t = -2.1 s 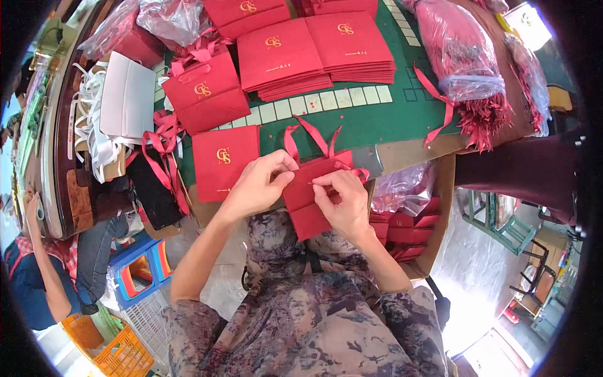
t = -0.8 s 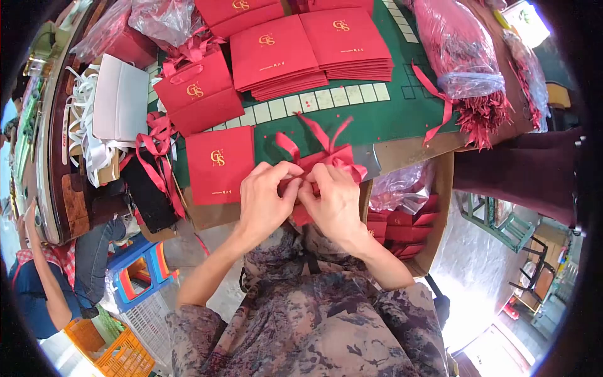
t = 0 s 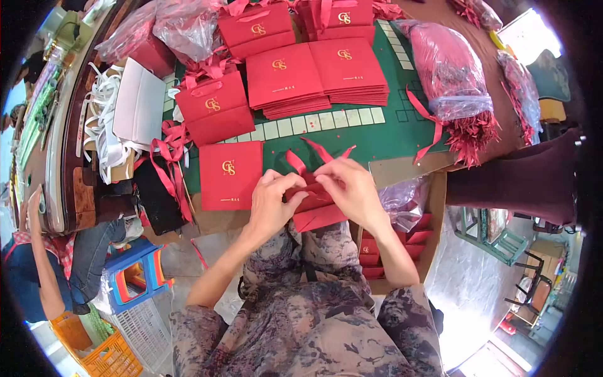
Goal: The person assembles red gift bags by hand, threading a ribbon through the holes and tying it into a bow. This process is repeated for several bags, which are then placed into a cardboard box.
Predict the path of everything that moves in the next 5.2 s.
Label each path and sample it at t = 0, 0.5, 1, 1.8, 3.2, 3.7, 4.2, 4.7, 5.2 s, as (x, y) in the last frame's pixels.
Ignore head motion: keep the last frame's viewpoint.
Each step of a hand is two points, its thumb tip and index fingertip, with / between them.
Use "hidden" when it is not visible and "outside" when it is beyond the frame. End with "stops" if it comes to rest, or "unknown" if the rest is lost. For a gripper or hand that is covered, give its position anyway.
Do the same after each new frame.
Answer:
red gift bag with gold logo: (318, 203) (324, 206) (325, 208) (322, 204) (309, 232) (191, 121) (213, 115) stops
red satin ribbon: (316, 191) (329, 198) (324, 196) (325, 193) (317, 202) (194, 82) (209, 92) stops
left hand: (304, 195)/(301, 186) (309, 194)/(309, 190) (308, 180)/(294, 174) (310, 159)/(305, 154) (302, 240)/(298, 212) (170, 125)/(166, 105) (195, 118)/(165, 110) unknown
right hand: (323, 177)/(325, 172) (310, 182)/(313, 181) (309, 149)/(310, 152) (335, 150)/(337, 150) (340, 154)/(336, 147) (334, 181)/(330, 175) (359, 189)/(357, 183) (428, 162)/(434, 151) (403, 156)/(405, 154)

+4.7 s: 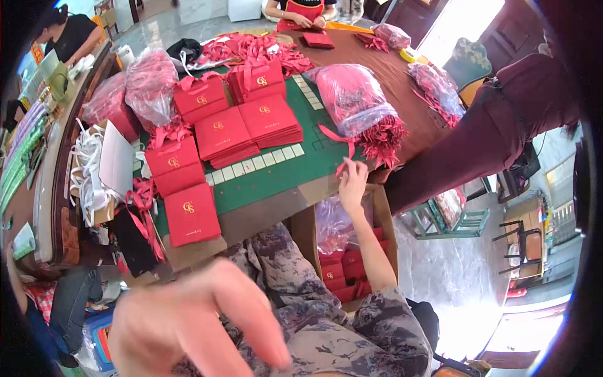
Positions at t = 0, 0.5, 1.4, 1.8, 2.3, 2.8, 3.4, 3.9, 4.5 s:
red gift bag with gold logo: (191, 214) (191, 214) (191, 214) (188, 216) (189, 214) (248, 227) (218, 248) (250, 225) (247, 218)
red satin ribbon: (351, 153) (338, 151) (280, 173) (280, 173) (280, 173) (280, 173) (296, 171) (303, 170) (301, 167)
right hand: (346, 171)/(347, 161) (323, 174)/(324, 172) (214, 199)/(212, 178) (205, 208)/(204, 182) (219, 193)/(221, 184) (283, 201)/(285, 190) (258, 186)/(257, 183) (255, 184)/(255, 179) (268, 197)/(268, 194)

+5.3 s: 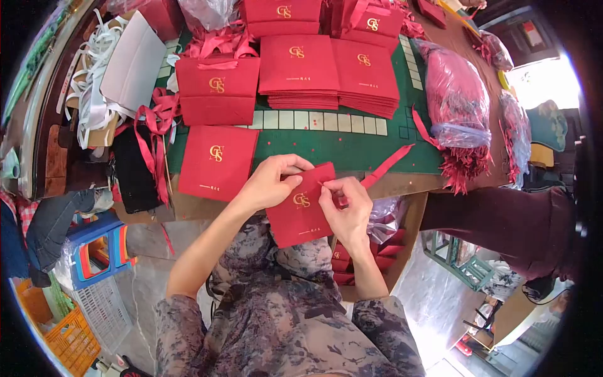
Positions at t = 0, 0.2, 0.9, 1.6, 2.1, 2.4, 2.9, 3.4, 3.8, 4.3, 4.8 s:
red gift bag with gold logo: (301, 205) (302, 202) (310, 204) (298, 207) (306, 220) (308, 211) (308, 197) (300, 197) (300, 197) (305, 193) (306, 194)
red satin ribbon: (379, 172) (378, 170) (390, 174) (392, 174) (371, 190) (343, 212) (339, 187) (313, 158) (309, 193) (314, 170) (314, 169)
left hand: (298, 180)/(309, 171) (298, 179)/(310, 170) (309, 183)/(309, 173) (310, 199)/(319, 193) (309, 210)/(313, 201) (309, 190)/(309, 179) (295, 171)/(295, 150) (274, 186)/(278, 163) (273, 186)/(272, 167) (277, 182)/(277, 171) (281, 175)/(284, 174)
right hand: (327, 188)/(329, 186) (326, 183)/(329, 182) (315, 184)/(318, 175) (325, 188)/(315, 183) (318, 178)/(317, 177) (351, 147)/(350, 138) (363, 174)/(371, 177) (304, 186)/(297, 175) (345, 195)/(352, 192) (302, 190)/(301, 179) (302, 189)/(301, 182)

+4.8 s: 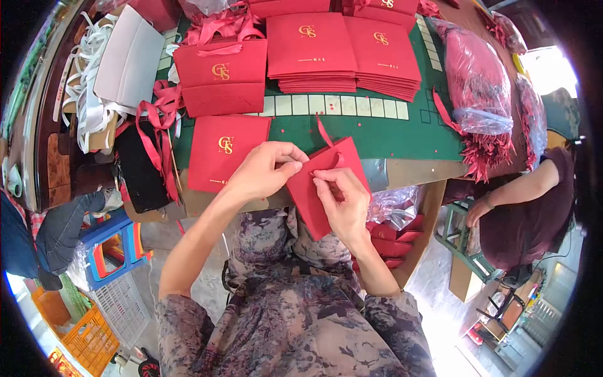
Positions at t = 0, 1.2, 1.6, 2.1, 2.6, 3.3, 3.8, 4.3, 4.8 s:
red gift bag with gold logo: (326, 188) (324, 193) (330, 183) (331, 184) (319, 196) (310, 203) (308, 201) (311, 202) (314, 205)
red satin ribbon: (334, 160) (337, 152) (329, 144) (333, 146) (309, 204) (314, 195) (311, 195) (314, 198) (316, 201)
left hand: (297, 166)/(301, 164) (297, 172)/(307, 168) (298, 169)/(304, 161) (306, 177)/(301, 166) (304, 188)/(312, 179) (307, 161)/(296, 148) (305, 151)/(299, 146) (311, 153)/(307, 153) (314, 161)/(311, 159)
right hand: (320, 180)/(320, 173) (315, 181)/(318, 179) (309, 175)/(316, 169) (316, 176)/(317, 163) (322, 170)/(323, 170) (327, 134)/(329, 135) (317, 144)/(325, 140) (323, 144)/(314, 136) (321, 147)/(314, 148)

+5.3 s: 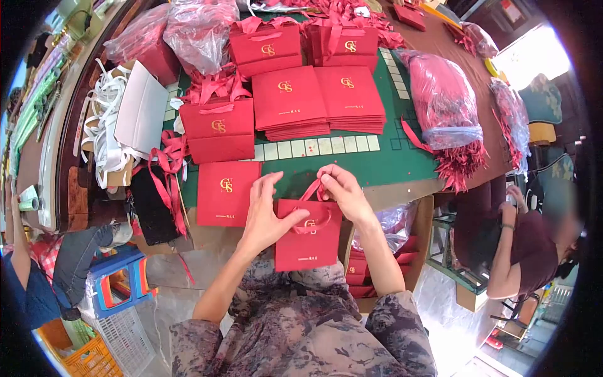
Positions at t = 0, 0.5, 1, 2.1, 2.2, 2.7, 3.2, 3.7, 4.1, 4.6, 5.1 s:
red gift bag with gold logo: (308, 235) (315, 228) (295, 222) (304, 207) (303, 207) (309, 223) (308, 226) (309, 226) (314, 224) (311, 232) (316, 243)
red satin ribbon: (314, 193) (328, 187) (305, 178) (348, 178) (348, 179) (324, 176) (318, 177) (317, 176) (320, 178) (315, 184) (314, 192)
red satin ribbon: (414, 139) (414, 139) (414, 139) (385, 182) (379, 184) (370, 187) (366, 187) (364, 188) (364, 187) (358, 186) (363, 190)
left hand: (305, 213)/(280, 175) (306, 238)/(303, 208) (283, 230)/(279, 201) (328, 233)/(325, 207) (328, 217)/(326, 189) (318, 210)/(310, 197) (306, 209)/(310, 200) (307, 208)/(311, 201) (313, 212)/(319, 202) (312, 218)/(317, 211) (320, 228)/(320, 219)
right hand: (323, 175)/(318, 177) (347, 152)/(341, 151) (381, 153)/(382, 143) (352, 206)/(354, 205) (344, 214)/(349, 213) (334, 218)/(337, 210) (326, 216)/(328, 211) (327, 215)/(327, 210) (328, 212)/(331, 209) (321, 218)/(326, 213) (328, 213)/(321, 209)

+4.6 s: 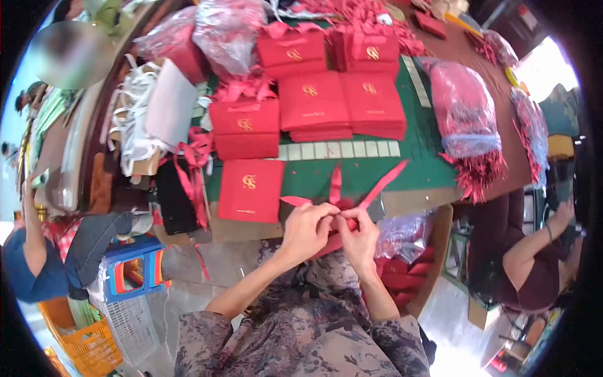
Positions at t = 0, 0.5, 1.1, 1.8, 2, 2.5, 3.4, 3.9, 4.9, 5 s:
red gift bag with gold logo: (328, 231) (332, 243) (322, 233) (321, 230) (322, 228) (321, 232) (323, 234) (328, 237) (332, 234) (338, 235)
red satin ribbon: (377, 189) (377, 198) (379, 198) (358, 219) (372, 208) (368, 213) (349, 233) (354, 230) (359, 243) (355, 229)
left hand: (330, 217)/(336, 210) (338, 228)/(338, 220) (339, 229)/(335, 222) (334, 218)/(327, 208) (332, 210)/(324, 200) (301, 219)/(300, 199) (299, 224)/(301, 212) (303, 224)/(308, 218) stops
right hand: (339, 219)/(344, 214) (346, 214)/(339, 210) (343, 221)/(347, 219) (351, 181)/(351, 179) (389, 170)/(389, 167) (390, 170)/(395, 172) (318, 232)/(319, 224) (317, 236)/(321, 235) stops

